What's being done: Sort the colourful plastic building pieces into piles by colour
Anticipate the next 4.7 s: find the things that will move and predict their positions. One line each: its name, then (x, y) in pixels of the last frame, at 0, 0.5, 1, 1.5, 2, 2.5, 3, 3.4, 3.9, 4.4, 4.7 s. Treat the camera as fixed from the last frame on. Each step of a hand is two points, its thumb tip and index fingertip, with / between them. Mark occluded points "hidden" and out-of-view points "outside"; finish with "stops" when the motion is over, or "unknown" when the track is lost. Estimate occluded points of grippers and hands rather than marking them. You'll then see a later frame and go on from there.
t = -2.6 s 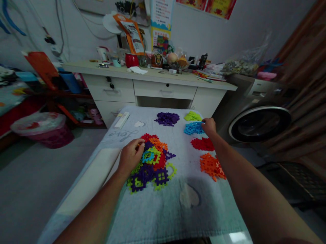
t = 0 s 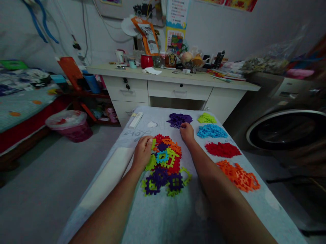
orange plastic piece: (169, 141) (166, 141) (164, 140) (167, 141) (167, 139) (176, 137) (227, 163) (243, 173) hidden hidden hidden
left hand: (151, 140)/(154, 139) (151, 139)/(154, 139) (159, 149)/(159, 139) (160, 149)/(161, 143) (160, 150)/(162, 144) (161, 147)/(161, 143) (161, 148)/(161, 144) (160, 146)/(161, 142) (161, 170)/(157, 149) (163, 178)/(158, 155) (166, 176)/(161, 156)
right hand: (182, 128)/(181, 126) (168, 145)/(164, 141) (169, 145)/(165, 141) (170, 147)/(167, 142) (171, 140)/(168, 141) (182, 134)/(179, 136) (232, 161)/(229, 161) (249, 176)/(245, 173) (243, 176)/(238, 172) (230, 180)/(224, 174) (205, 171)/(201, 165)

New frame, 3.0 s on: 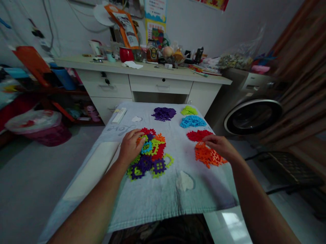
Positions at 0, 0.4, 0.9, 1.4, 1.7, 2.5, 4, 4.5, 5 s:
orange plastic piece: (201, 144) (213, 151) hidden hidden hidden hidden hidden hidden hidden
lime green plastic piece: hidden hidden (157, 145) (157, 145) (157, 145) (163, 136) (191, 109) hidden hidden
left hand: (144, 138)/(145, 135) (143, 136)/(144, 133) (145, 157)/(141, 140) (148, 164)/(143, 145) (150, 163)/(145, 146) (148, 155)/(145, 145) (143, 151)/(143, 145) (143, 150)/(142, 145) (145, 155)/(142, 146)
right hand: (205, 143)/(203, 143) (218, 153)/(216, 151) (214, 153)/(211, 151) (204, 158)/(200, 154) (184, 153)/(181, 149) (169, 141)/(166, 137) (195, 99)/(195, 101) (193, 106)/(194, 104) (157, 149)/(155, 144)

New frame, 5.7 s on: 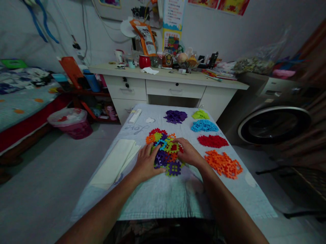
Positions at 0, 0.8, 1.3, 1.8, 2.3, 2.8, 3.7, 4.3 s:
lime green plastic frame piece: (174, 147) (196, 130) (202, 113) (200, 113) (200, 113) hidden hidden hidden
small orange plastic piece: hidden (174, 135) (174, 135) (174, 135) (174, 135) (174, 135) (173, 136) (205, 138)
left hand: (163, 169)/(160, 146) (157, 134)/(157, 132) (156, 135)/(155, 134) stops
right hand: (180, 153)/(172, 144) (199, 134)/(198, 131) (204, 115)/(205, 113) (201, 115)/(202, 113) (204, 114)/(202, 112) (199, 112)/(196, 111) (178, 136)/(175, 135) (208, 139)/(207, 139)

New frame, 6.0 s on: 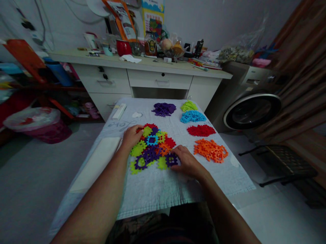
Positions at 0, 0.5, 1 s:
purple square window piece: (172, 160) (174, 143) (164, 112)
right hand: (173, 168)/(170, 155) (176, 150)/(173, 139) (163, 117)/(165, 113)

